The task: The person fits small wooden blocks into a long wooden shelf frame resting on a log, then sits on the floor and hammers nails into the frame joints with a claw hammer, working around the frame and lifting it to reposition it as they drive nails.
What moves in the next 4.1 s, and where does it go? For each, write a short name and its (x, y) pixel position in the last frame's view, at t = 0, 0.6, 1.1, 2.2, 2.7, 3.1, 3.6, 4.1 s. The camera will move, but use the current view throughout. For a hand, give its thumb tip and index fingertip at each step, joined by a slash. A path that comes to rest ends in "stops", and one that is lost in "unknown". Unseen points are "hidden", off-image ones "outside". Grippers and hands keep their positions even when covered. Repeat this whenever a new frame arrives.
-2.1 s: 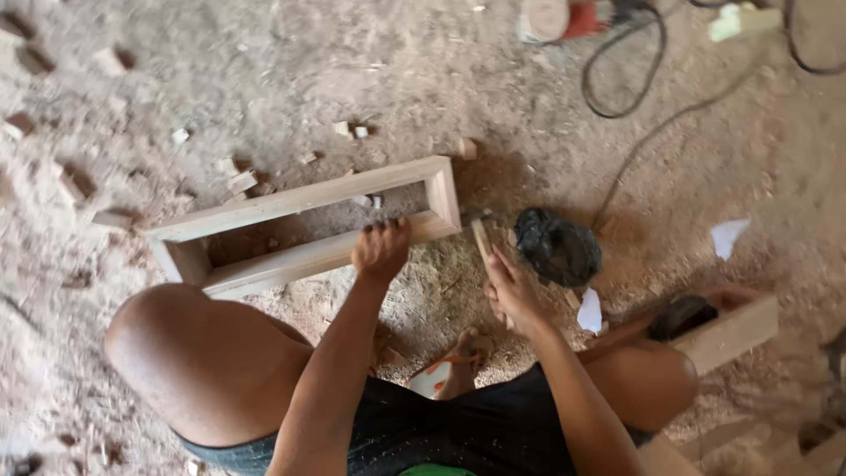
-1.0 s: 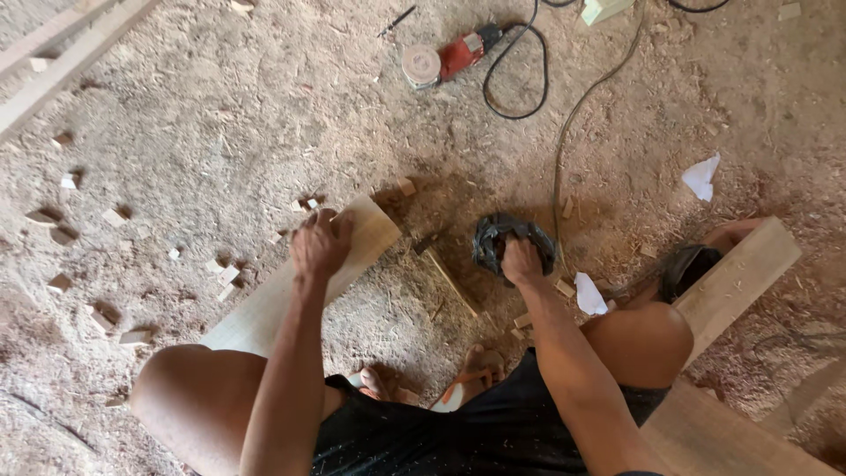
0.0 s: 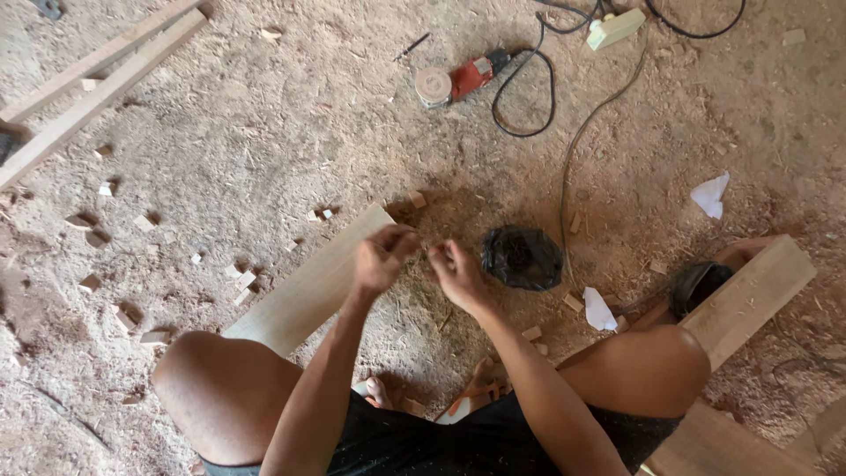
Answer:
long rectangular wooden frame: (315, 284) (315, 287) (309, 291) (303, 300) (304, 301) (302, 300) (302, 296) (310, 290)
claw hammer with wooden handle: (443, 275) (444, 269) (388, 225) (406, 228) (419, 223) (402, 232) (415, 232) (440, 221)
left hand: (408, 238)/(412, 235) (372, 209)/(373, 207) (374, 217)/(376, 210) (353, 213)/(349, 214) (353, 213)/(351, 213) (354, 210)/(350, 209) (352, 210)/(346, 205) (382, 233)/(349, 197)
right hand: (432, 257)/(434, 254) (440, 270)/(445, 263) (412, 254)/(414, 222) (426, 253)/(442, 247) (414, 238)/(430, 237) (421, 253)/(434, 244) (420, 254)/(438, 247) (445, 247)/(451, 258)

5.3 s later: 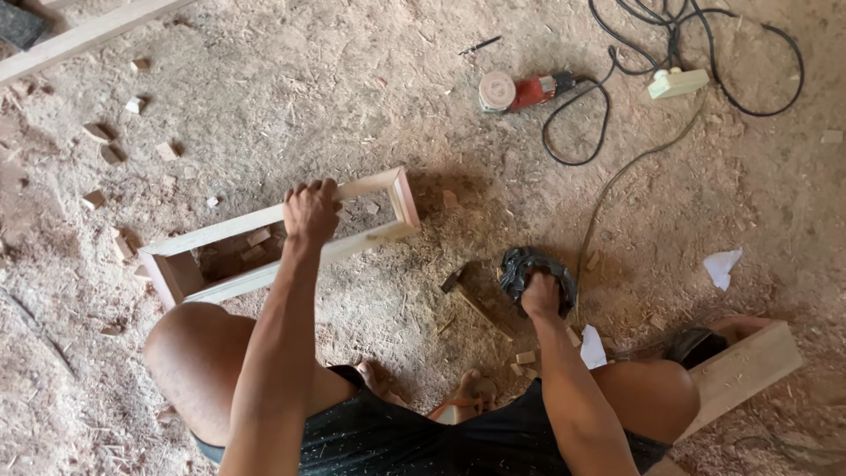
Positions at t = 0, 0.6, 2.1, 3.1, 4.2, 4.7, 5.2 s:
long rectangular wooden frame: (278, 238) (314, 282) (345, 270) (355, 289) stops
claw hammer with wooden handle: (476, 303) (476, 303) (460, 290) (421, 266) (437, 263) (451, 258) (454, 246)
left hand: (340, 200)/(334, 191) (352, 263)/(347, 244) (370, 202)/(367, 202) (367, 219)/(361, 218) (404, 224)/(401, 222) (396, 231)/(392, 228) (395, 235)/(396, 232)
right hand: (526, 280)/(531, 264) (522, 285)/(524, 276) (458, 298)/(463, 289) (440, 279)/(434, 264) (443, 282)/(444, 266) (453, 277)/(459, 260) (446, 270)/(448, 257)

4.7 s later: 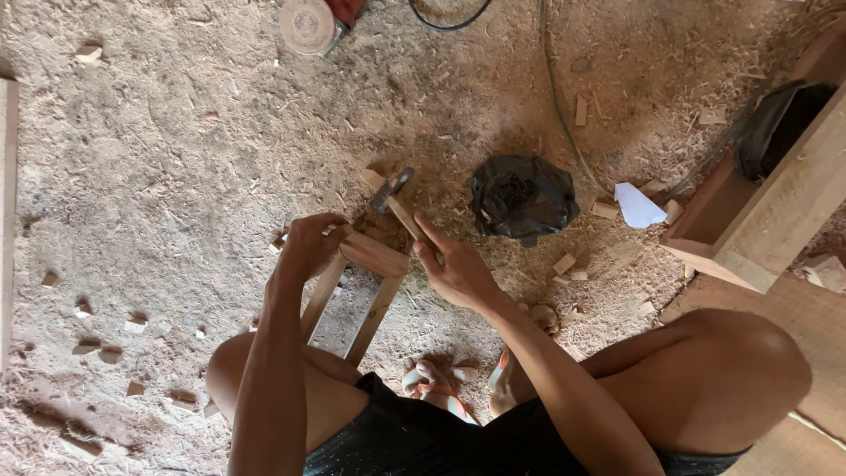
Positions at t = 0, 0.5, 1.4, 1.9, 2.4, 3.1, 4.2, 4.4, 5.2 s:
long rectangular wooden frame: (346, 307) (347, 310) (349, 311) (354, 312) (350, 312) (341, 308) (285, 329) (287, 322) (275, 338)
claw hammer with wooden handle: (410, 223) (406, 205) (399, 219) (402, 230) (404, 196) (398, 232) (436, 248) (436, 248) (429, 242)
left hand: (347, 229)/(345, 224) (348, 234)/(350, 227) (348, 255)/(331, 255) (348, 267)/(330, 267) (348, 267)/(329, 266) (341, 260)/(322, 252) (301, 321)/(281, 271) (313, 307)/(291, 265) (327, 228)/(325, 223)
right hand: (419, 249)/(419, 218) (410, 244)/(407, 222) (411, 237)/(407, 223) (435, 233)/(425, 214) (406, 242)/(398, 214) (409, 248)/(400, 226) (522, 176)/(523, 148) (524, 177)/(530, 141) (418, 252)/(431, 235)

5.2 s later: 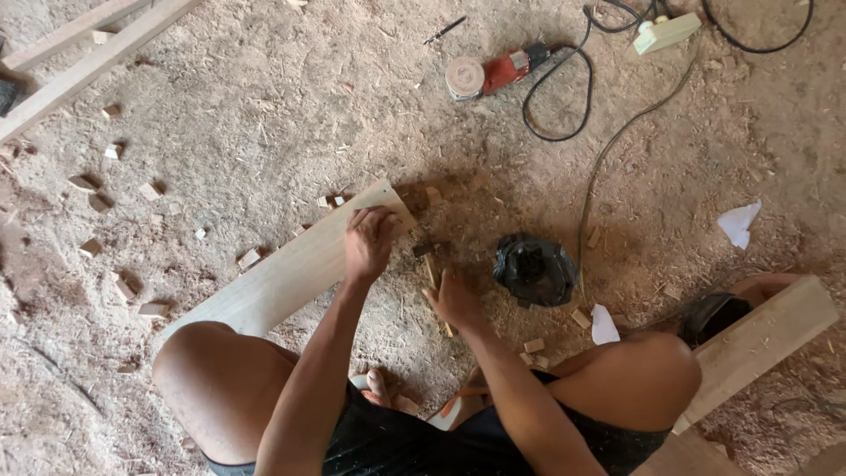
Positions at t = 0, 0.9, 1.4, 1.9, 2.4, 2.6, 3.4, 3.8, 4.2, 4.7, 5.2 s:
long rectangular wooden frame: (291, 275) (292, 275) (291, 276) (293, 274) (288, 274) (286, 273) (285, 273) (273, 265) (292, 287) (308, 291) (305, 297)
claw hammer with wooden handle: (436, 282) (429, 242) (437, 241) (440, 244) (453, 227) (427, 233) (427, 231) (512, 259) (506, 275) (495, 272) (463, 253)
left hand: (392, 215)/(392, 211) (400, 225)/(401, 214) (403, 221)/(403, 210) (391, 230)/(365, 193) (381, 213)/(367, 187) (372, 214)/(362, 186) (390, 222)/(364, 179) (326, 260)/(327, 204) (325, 259)/(341, 241) (333, 263)/(343, 251) (317, 273)/(326, 251)
right hand: (424, 284)/(440, 277) (442, 266)/(444, 234) (445, 263)/(448, 235) (452, 265)/(458, 259) (443, 252)/(457, 257) (434, 256)/(448, 256) (432, 248)/(438, 254) (508, 273)/(511, 298) (503, 281)/(504, 306) (493, 282)/(495, 296) (466, 264)/(465, 273)

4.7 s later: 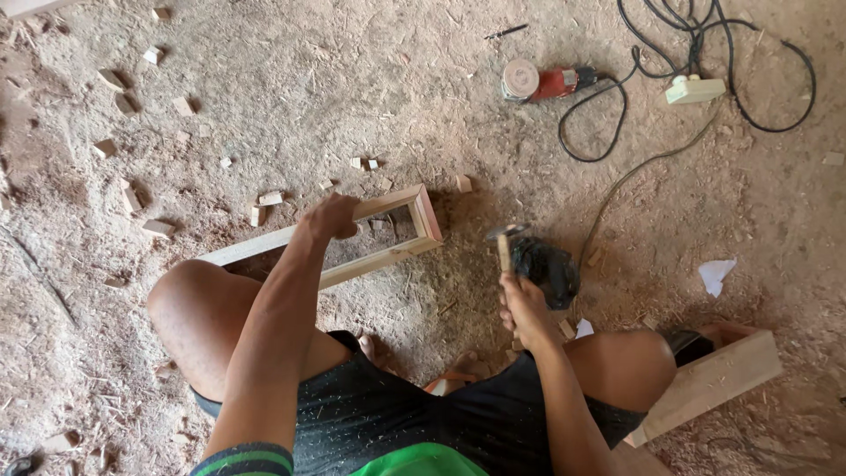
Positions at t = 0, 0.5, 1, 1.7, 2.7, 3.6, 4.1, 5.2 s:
long rectangular wooden frame: (317, 247) (311, 253) (327, 267) (334, 265) (344, 199) (254, 188) (334, 260) (334, 278)
claw hammer with wooden handle: (508, 267) (478, 241) (508, 223) (471, 241) (524, 248) (505, 259) (501, 262) (482, 246)
left hand: (349, 225)/(359, 216) (329, 232)/(342, 213) (398, 251)/(387, 219) (409, 213)/(398, 225) (294, 174)/(291, 199) (233, 235)/(270, 196) (326, 309)/(349, 288) (374, 243)/(376, 232)
right hand: (504, 276)/(502, 290) (481, 254)/(478, 263) (495, 248)/(500, 247) (464, 265)/(470, 260) (501, 250)/(498, 270) (486, 264)/(486, 275) (493, 268)/(493, 277) (479, 252)/(483, 243)

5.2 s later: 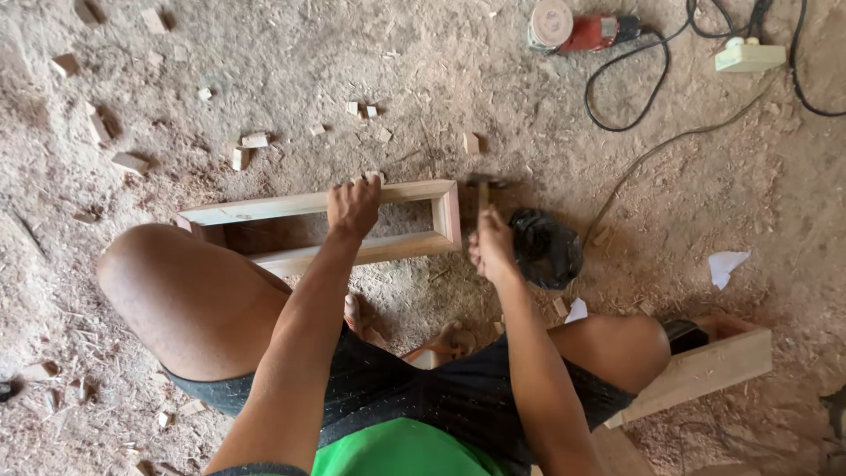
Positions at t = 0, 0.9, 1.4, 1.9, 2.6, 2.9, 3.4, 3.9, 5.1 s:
long rectangular wooden frame: (324, 229) (331, 209) (344, 206) (341, 203) (358, 197) (356, 192) (351, 192) (345, 199) (329, 171)
claw hammer with wooden handle: (484, 212) (469, 244) (469, 244) (469, 244) (469, 244) (452, 235) (509, 202) (509, 211) (520, 211)
left hand: (370, 195)/(373, 183) (387, 208)/(422, 168) (461, 197)/(459, 125) (446, 178)/(440, 120) (460, 211)/(464, 191) (430, 134)/(425, 129) (439, 162)/(441, 158) (454, 183)/(450, 169) (375, 176)/(395, 113)
right hand: (481, 216)/(486, 206) (530, 241)/(534, 233) (526, 232)/(526, 224) (540, 233)/(544, 227) (472, 208)/(476, 197) (436, 242)/(458, 238) (493, 218)/(490, 230) (496, 232)/(508, 219) (502, 224)/(498, 236)

